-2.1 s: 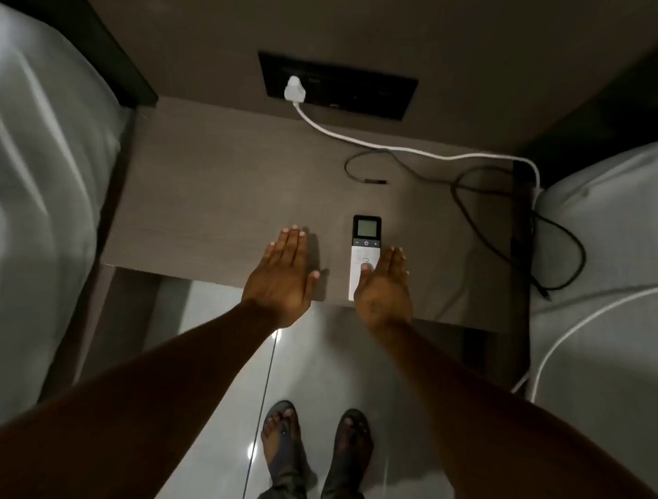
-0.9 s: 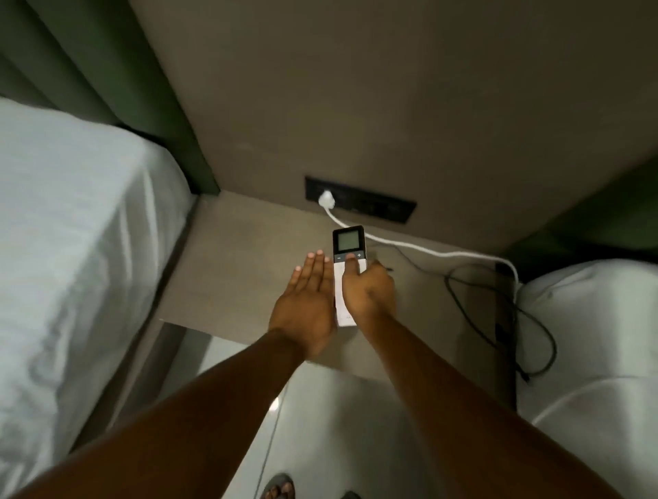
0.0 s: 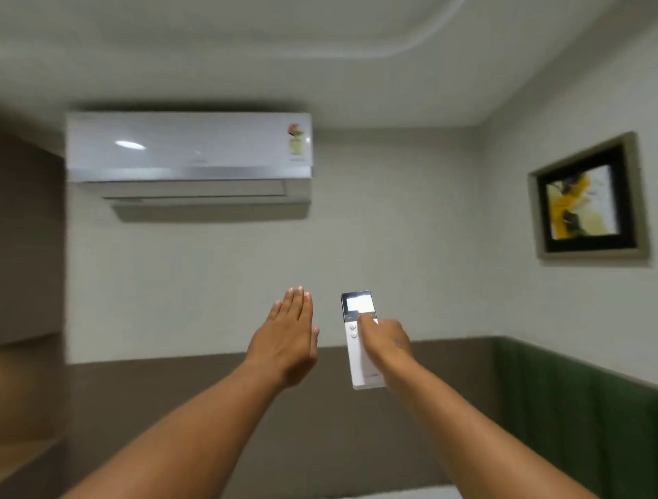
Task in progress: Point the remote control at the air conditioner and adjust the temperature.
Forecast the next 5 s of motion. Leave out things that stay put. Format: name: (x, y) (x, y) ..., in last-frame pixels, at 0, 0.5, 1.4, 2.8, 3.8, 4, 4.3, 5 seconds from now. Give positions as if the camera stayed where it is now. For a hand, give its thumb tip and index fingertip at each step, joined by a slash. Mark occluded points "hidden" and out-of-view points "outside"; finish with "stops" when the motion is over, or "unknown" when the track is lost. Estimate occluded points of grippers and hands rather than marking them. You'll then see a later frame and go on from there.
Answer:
white air conditioner remote with black display: (363, 341) (210, 292) (201, 283) (190, 264) (187, 257) (185, 256) (181, 256) (185, 251)
left hand: (305, 319)/(296, 284) (168, 288)/(159, 254) (157, 278)/(147, 241) (148, 259)/(137, 220) (134, 250)/(125, 213) (132, 248)/(123, 212) (130, 249)/(121, 211) (142, 244)/(131, 206)
right hand: (358, 320)/(354, 337) (214, 270)/(207, 287) (199, 257)/(198, 273) (186, 244)/(183, 256) (180, 237)/(180, 249) (178, 235)/(178, 248) (174, 235)/(174, 248) (179, 231)/(177, 244)

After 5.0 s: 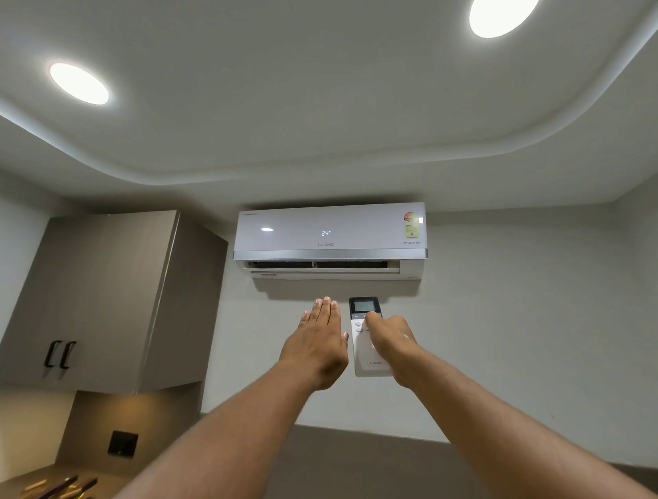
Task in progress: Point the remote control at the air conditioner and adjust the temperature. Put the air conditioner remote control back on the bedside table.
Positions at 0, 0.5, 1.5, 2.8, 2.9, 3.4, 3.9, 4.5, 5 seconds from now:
white air conditioner remote with black display: (369, 336) (376, 336) (383, 336) (378, 340) (378, 340) (369, 341) (471, 356) outside hidden
left hand: (344, 329)/(334, 298) (353, 332)/(342, 300) (354, 332)/(343, 300) (343, 332)/(333, 300) (341, 331)/(331, 300) (338, 332)/(326, 302) (423, 347)/(405, 319) outside unknown
right hand: (370, 321)/(366, 331) (376, 320)/(373, 330) (383, 322)/(380, 331) (380, 328)/(374, 334) (381, 327)/(374, 333) (347, 326)/(367, 335) (444, 343)/(465, 341) outside unknown

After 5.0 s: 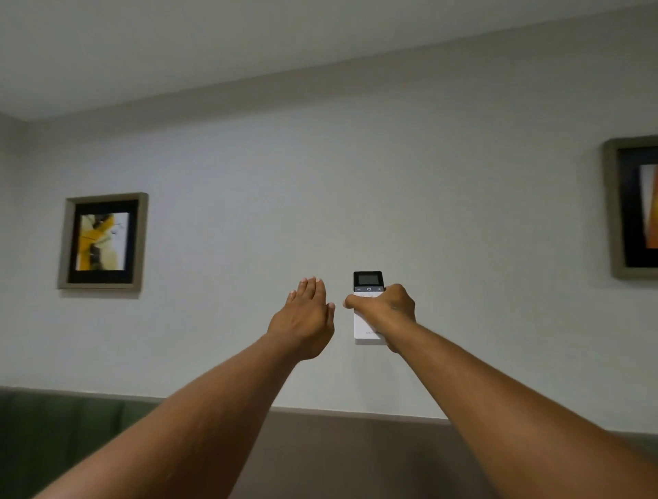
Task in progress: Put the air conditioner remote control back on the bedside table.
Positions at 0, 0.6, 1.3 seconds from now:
white air conditioner remote with black display: (369, 308) outside outside
left hand: (333, 302)/(320, 277) outside outside
right hand: (346, 302)/(371, 296) outside outside

